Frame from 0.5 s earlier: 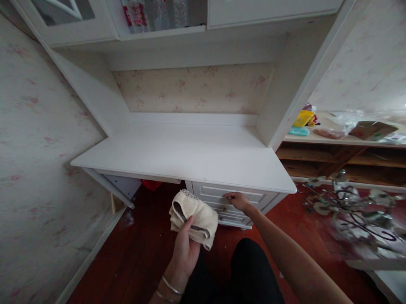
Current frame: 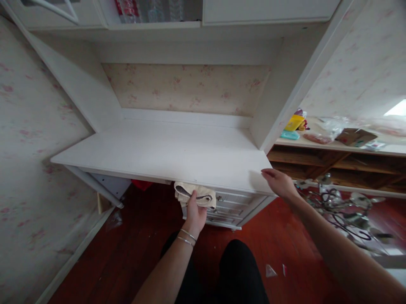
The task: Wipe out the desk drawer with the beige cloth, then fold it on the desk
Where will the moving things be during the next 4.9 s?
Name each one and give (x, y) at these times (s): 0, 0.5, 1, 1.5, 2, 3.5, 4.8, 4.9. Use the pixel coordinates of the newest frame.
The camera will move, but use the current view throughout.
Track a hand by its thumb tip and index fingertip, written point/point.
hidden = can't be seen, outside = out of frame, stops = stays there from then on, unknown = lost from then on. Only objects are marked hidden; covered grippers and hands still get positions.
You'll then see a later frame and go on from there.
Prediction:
beige patterned cloth: (195, 195) (208, 197) (251, 204) (241, 209) (209, 206) (241, 214) (229, 201) (238, 202)
left hand: (197, 191)/(199, 187) (214, 192)/(211, 188) (254, 201)/(255, 197) (243, 207)/(244, 205) (213, 204)/(209, 199) (243, 212)/(244, 209) (232, 199)/(229, 193) (241, 200)/(239, 194)
right hand: (264, 173)/(261, 172) (266, 170)/(269, 169) stops

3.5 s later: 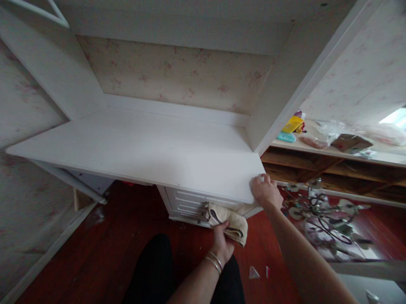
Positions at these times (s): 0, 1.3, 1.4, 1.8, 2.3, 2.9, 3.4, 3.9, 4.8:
beige patterned cloth: (227, 223) (213, 211) (223, 213) (238, 221) (209, 218) (183, 207) (210, 211) (240, 220) (200, 216)
left hand: (229, 221)/(230, 218) (217, 210)/(215, 201) (226, 212)/(225, 204) (239, 218)/(241, 214) (213, 217)/(210, 212) (188, 209)/(182, 199) (213, 212)/(213, 202) (240, 219)/(244, 213) (204, 216)/(201, 210)

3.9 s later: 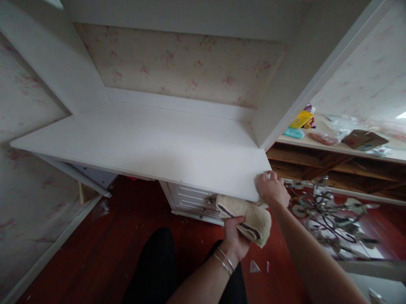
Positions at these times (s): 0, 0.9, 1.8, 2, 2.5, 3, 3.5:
beige patterned cloth: (244, 218) (203, 212) (202, 204) (207, 207) (239, 216) (227, 218) (187, 206)
left hand: (244, 217)/(248, 211) (207, 213)/(204, 206) (210, 207)/(203, 196) (215, 211)/(210, 199) (242, 217)/(241, 209) (229, 218)/(227, 214) (190, 207)/(184, 199)

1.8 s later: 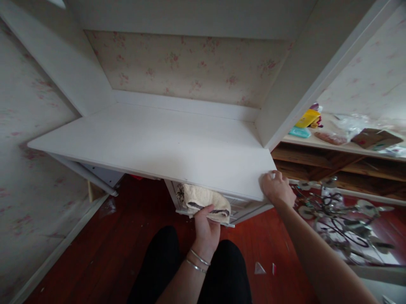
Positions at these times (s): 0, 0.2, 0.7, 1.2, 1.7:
beige patterned cloth: (207, 203) (212, 205) (244, 215) (232, 218) (191, 205)
left hand: (214, 206)/(207, 194) (219, 210)/(214, 198) (246, 216)/(245, 208) (234, 218)/(231, 213) (195, 206)/(189, 198)

